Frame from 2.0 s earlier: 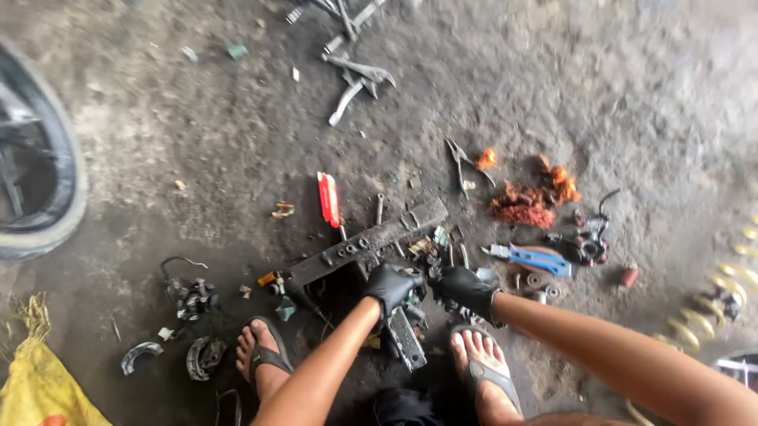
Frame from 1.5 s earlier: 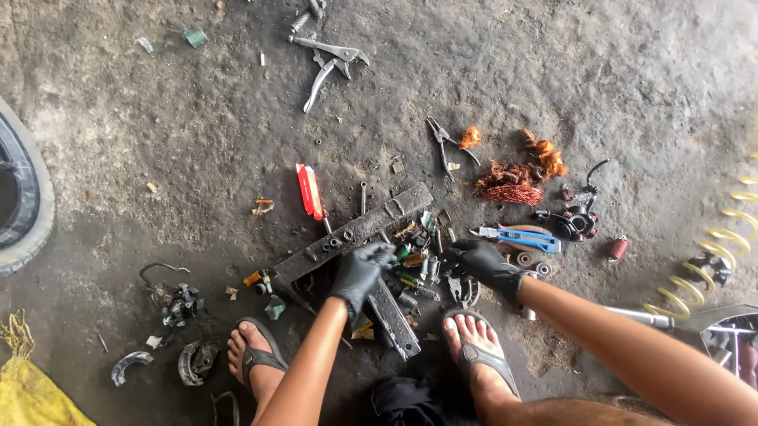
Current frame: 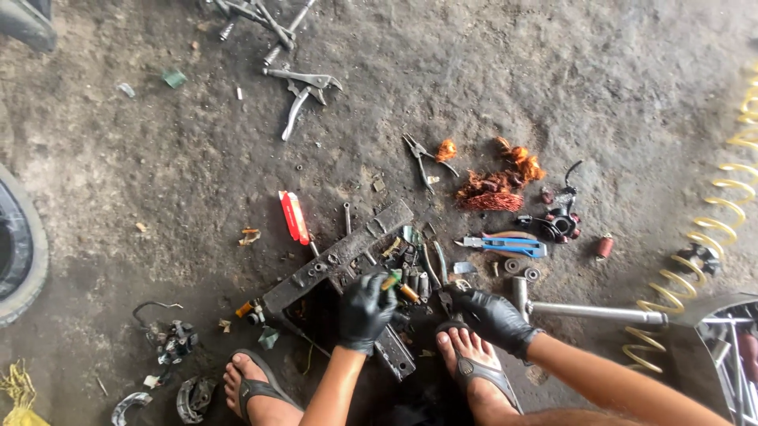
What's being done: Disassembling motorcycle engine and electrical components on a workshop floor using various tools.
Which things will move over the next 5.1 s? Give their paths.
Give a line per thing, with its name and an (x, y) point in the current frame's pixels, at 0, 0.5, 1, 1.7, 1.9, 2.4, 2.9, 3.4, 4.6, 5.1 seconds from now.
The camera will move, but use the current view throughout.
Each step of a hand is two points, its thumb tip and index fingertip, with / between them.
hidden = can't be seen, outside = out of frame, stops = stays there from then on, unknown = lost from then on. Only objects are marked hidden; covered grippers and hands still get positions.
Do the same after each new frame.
steel hammer with metal handle: (574, 310) (574, 310) (574, 310) (574, 310) (574, 310) (574, 310) (536, 318) (501, 303) (495, 300) (498, 293)
small copper coil wrapped in green tape: (390, 282) (357, 243) (358, 243) (359, 250) (358, 248) stops
small steel punch: (314, 248) (314, 248) (314, 248) (314, 248) (314, 248) (314, 248) (314, 248) (314, 248) hidden (340, 233)
left hand: (386, 286)/(381, 274) (356, 250)/(352, 238) (358, 251)/(351, 238) (356, 255)/(340, 235) (356, 256)/(341, 237) (357, 252)/(336, 227) (258, 311)/(258, 307) (297, 311)/(297, 305) (304, 237)/(298, 242) (343, 237)/(338, 220)
right hand: (464, 314)/(455, 298) (453, 303)/(448, 293) (470, 281)/(466, 273) (463, 283)/(459, 273) (464, 282)/(460, 274) (519, 242)/(517, 234) (505, 328)/(502, 314) (460, 367)/(473, 351) (442, 341)/(454, 332) (449, 354)/(445, 334)

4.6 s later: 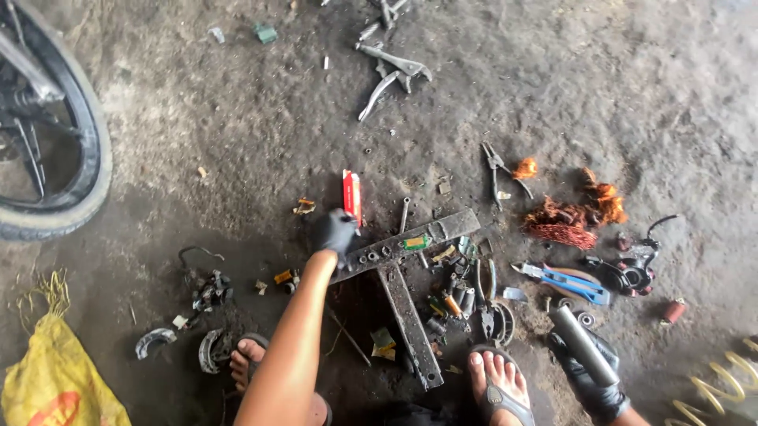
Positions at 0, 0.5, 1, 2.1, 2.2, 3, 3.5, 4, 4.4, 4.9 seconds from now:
steel hammer with metal handle: (585, 348) (569, 338) (558, 329) (499, 260) (477, 263) (469, 269) (461, 253) (460, 247) (463, 248) (478, 253)
small steel punch: hidden (407, 229) (418, 230) (426, 239) hidden hidden hidden hidden hidden (414, 236)
left hand: (356, 221)/(348, 224) (409, 234)/(408, 215) (421, 239)/(423, 225) (422, 244)/(427, 233) (418, 245)/(424, 236) (405, 251)/(408, 253) (413, 247)/(419, 239) (416, 243)/(418, 234) stops
right hand: (474, 362)/(485, 355) (478, 377)/(476, 355) outside/(490, 418) (474, 284)/(478, 256) (470, 291)/(473, 276) (454, 293)/(460, 274) (457, 280)/(457, 276) (460, 283)/(460, 261) (452, 273)/(455, 258) (466, 277)/(481, 276)

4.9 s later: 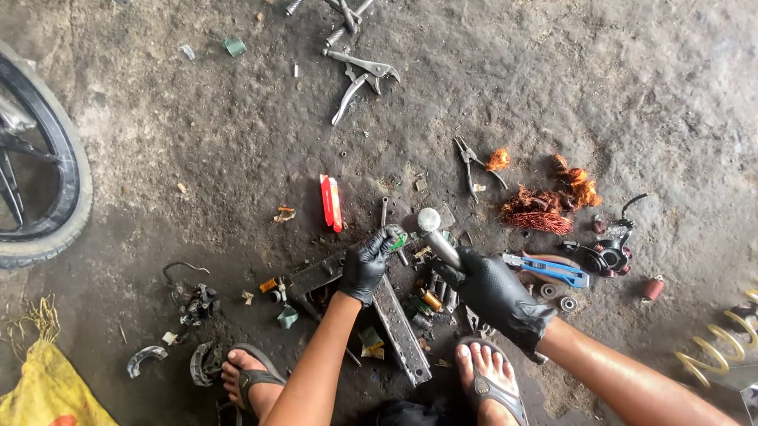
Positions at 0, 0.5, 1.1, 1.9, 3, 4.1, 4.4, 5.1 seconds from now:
steel hammer with metal handle: (442, 246) (423, 249) (423, 253) (425, 250) (416, 256) (417, 260) (409, 263) (413, 252)
left hand: (392, 238)/(394, 229) (387, 248)/(393, 239) (384, 246)/(396, 233) (386, 243)/(384, 232) (384, 251)/(389, 242) (382, 250)/(382, 238) (379, 254)/(385, 243) (381, 246)/(379, 237)
right hand: (440, 271)/(457, 269) (428, 274)/(433, 271) (429, 278)/(432, 272) (423, 276)/(439, 275) (420, 279)/(423, 269) (416, 285)/(426, 282) (412, 285)/(417, 279) (414, 276)/(424, 271)

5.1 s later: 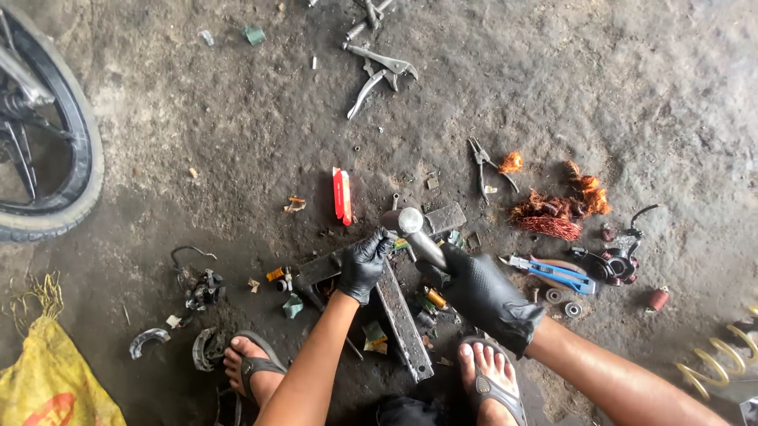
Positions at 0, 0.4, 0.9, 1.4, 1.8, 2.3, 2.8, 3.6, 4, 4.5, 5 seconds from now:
steel hammer with metal handle: (426, 247) (429, 253) (418, 248) (428, 254) (432, 255) (417, 259) (454, 244) (447, 245) (444, 243) (458, 238) (452, 247)
left hand: (392, 241)/(391, 232) (392, 244)/(392, 234) (390, 246)/(396, 237) (388, 241)/(389, 232) (390, 244)/(392, 235) (389, 249)/(390, 239) (397, 234)/(399, 225) (407, 240)/(411, 231) stops
right hand: (426, 271)/(436, 267) (426, 280)/(436, 272) (419, 272)/(429, 269) (431, 277)/(441, 272) (434, 277)/(443, 273) (420, 277)/(426, 275) (450, 267)/(465, 267) (444, 270)/(457, 268) (442, 269)/(451, 267) (449, 259)/(457, 253) (451, 274)/(460, 270)

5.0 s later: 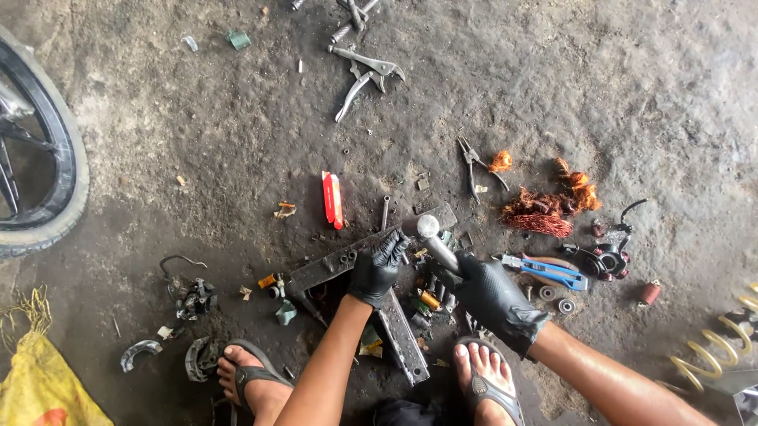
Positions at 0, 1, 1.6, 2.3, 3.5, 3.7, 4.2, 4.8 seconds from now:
steel hammer with metal handle: (441, 251) (436, 255) (502, 292) (520, 326) stops
small copper coil wrapped in green tape: hidden hidden hidden hidden (412, 298) (392, 299) (335, 337) (326, 304)
left hand: (401, 244)/(403, 234) (402, 248)/(404, 235) (400, 283)/(407, 266) (406, 272)/(406, 277) (407, 317)/(406, 290) (381, 322)/(381, 295) (331, 351)/(329, 312) (330, 318)/(315, 288)
right hand: (442, 276)/(452, 271) (439, 278)/(444, 271) (496, 301)/(507, 293) (531, 271)/(532, 258) (418, 315)/(408, 290) (408, 316)/(390, 292) (333, 321)/(338, 310) (336, 285)/(327, 279)

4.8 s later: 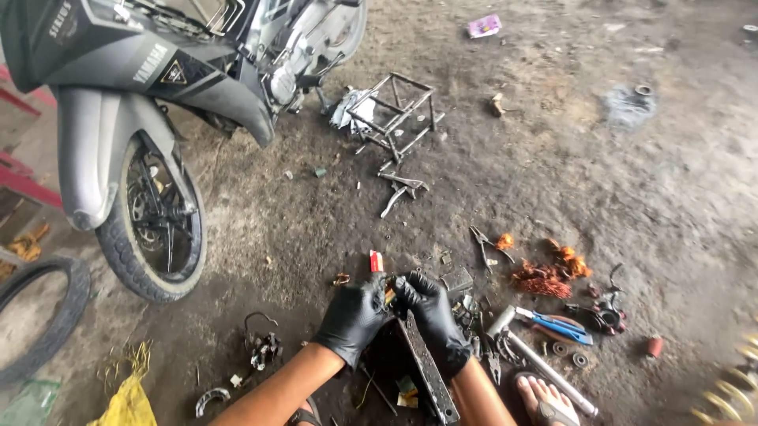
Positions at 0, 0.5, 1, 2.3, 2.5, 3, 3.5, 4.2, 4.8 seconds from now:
small copper coil wrapped in green tape: (391, 295) (380, 300) (382, 304) (382, 305) (384, 306) (381, 308) (380, 311) stops
left hand: (394, 296)/(387, 279) (372, 287)/(378, 282) (373, 296)/(373, 284) (376, 303)/(380, 298) (377, 307)/(384, 298) (375, 302)/(376, 294) (372, 300)/(375, 299) (370, 300)/(373, 300) (363, 300)/(366, 302)
right hand: (397, 283)/(391, 285) (393, 300)/(389, 294) (388, 304)/(384, 295) (394, 301)/(385, 289) (393, 300)/(385, 289) (390, 305)/(384, 289) (393, 310)/(387, 294) (392, 310)/(384, 294) (391, 307)/(386, 301)

